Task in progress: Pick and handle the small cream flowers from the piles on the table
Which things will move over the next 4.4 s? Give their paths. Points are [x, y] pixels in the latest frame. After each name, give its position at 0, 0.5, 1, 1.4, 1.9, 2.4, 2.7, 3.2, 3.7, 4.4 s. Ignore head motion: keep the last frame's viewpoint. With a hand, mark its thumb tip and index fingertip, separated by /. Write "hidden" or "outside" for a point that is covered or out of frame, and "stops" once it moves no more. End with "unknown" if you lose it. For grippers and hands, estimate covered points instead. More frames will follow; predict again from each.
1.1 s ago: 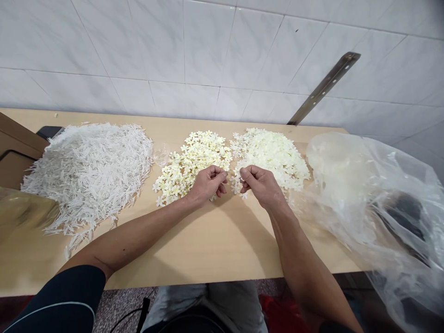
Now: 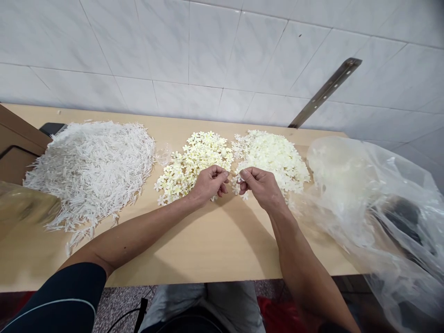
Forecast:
small cream flower stack: [230, 176] [230, 175] [231, 176] [233, 177] [233, 177] [232, 178] [232, 177] [243, 183] [213, 170] hidden
left hand: [231, 173]/[228, 175] [230, 172]/[227, 176] [232, 171]/[230, 174] [235, 173]/[231, 177] [234, 175]/[233, 180] [230, 178]/[232, 180] [229, 175]/[230, 176] [240, 184]/[242, 185] [216, 169]/[216, 169] [215, 200]/[215, 193]
right hand: [240, 169]/[241, 180] [238, 174]/[241, 184] [235, 177]/[236, 184] [232, 181]/[237, 188] [232, 181]/[232, 188] [232, 180]/[232, 189] [234, 181]/[235, 192] [270, 173]/[271, 176] [234, 198]/[229, 197] [234, 176]/[233, 177]

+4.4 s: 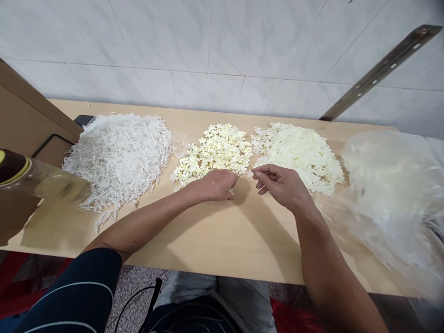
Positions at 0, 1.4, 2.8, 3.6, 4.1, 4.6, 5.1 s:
left hand: [230, 196]/[231, 189] [256, 167]/[248, 169] [251, 161]/[240, 171] [252, 170]/[244, 165] [255, 166]/[250, 172] [253, 166]/[246, 173] [254, 168]/[247, 174]
right hand: [253, 172]/[252, 173] [252, 173]/[252, 170] [253, 172]/[254, 173] [245, 177]/[244, 165] [250, 174]/[253, 173] [247, 177]/[249, 162] [250, 176]/[250, 174]

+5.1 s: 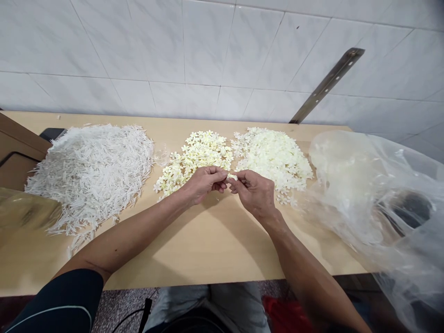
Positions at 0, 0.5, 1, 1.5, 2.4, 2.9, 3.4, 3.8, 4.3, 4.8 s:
right hand: [230, 179]/[231, 177] [228, 175]/[230, 170] [235, 171]/[235, 177] [230, 177]/[230, 174] [236, 176]/[233, 176] [235, 176]/[232, 178] [235, 176]/[232, 176] [234, 172]/[233, 176] [235, 178]/[231, 176] [239, 170]/[240, 175]

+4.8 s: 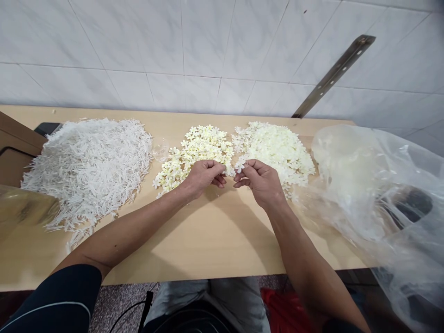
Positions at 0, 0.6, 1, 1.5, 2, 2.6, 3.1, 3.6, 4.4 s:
single cream flower: [239, 166] [249, 168] [256, 168] hidden hidden hidden hidden hidden hidden
right hand: [240, 165]/[241, 170] [250, 163]/[255, 165] [254, 163]/[258, 160] [235, 172]/[235, 170] [237, 171]/[235, 172] [280, 160]/[280, 157] [233, 175]/[231, 175] [237, 174]/[234, 179] [273, 164]/[270, 161]

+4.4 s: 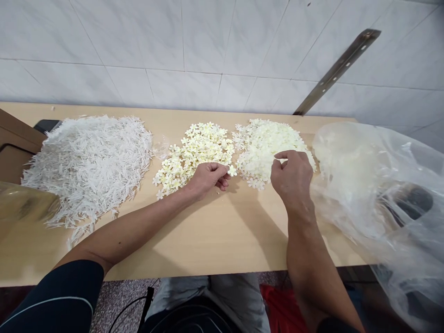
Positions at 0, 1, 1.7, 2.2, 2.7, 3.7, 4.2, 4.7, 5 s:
right hand: [275, 161]/[272, 159] [236, 171]/[235, 176] [278, 158]/[280, 154] [234, 172]/[234, 172] [236, 173]/[233, 177] [249, 161]/[248, 169] [240, 170]/[240, 169] [234, 172]/[232, 175] [237, 172]/[232, 174]

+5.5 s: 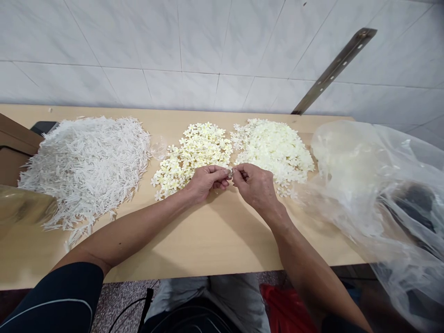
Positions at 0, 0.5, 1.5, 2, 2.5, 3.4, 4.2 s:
single cream flower: hidden hidden [239, 166] [250, 167] hidden hidden hidden
right hand: [236, 172]/[233, 175] [234, 167]/[236, 170] [240, 166]/[244, 168] [252, 162]/[255, 161] [282, 158]/[283, 156] [242, 164]/[242, 171] [231, 173]/[230, 174]

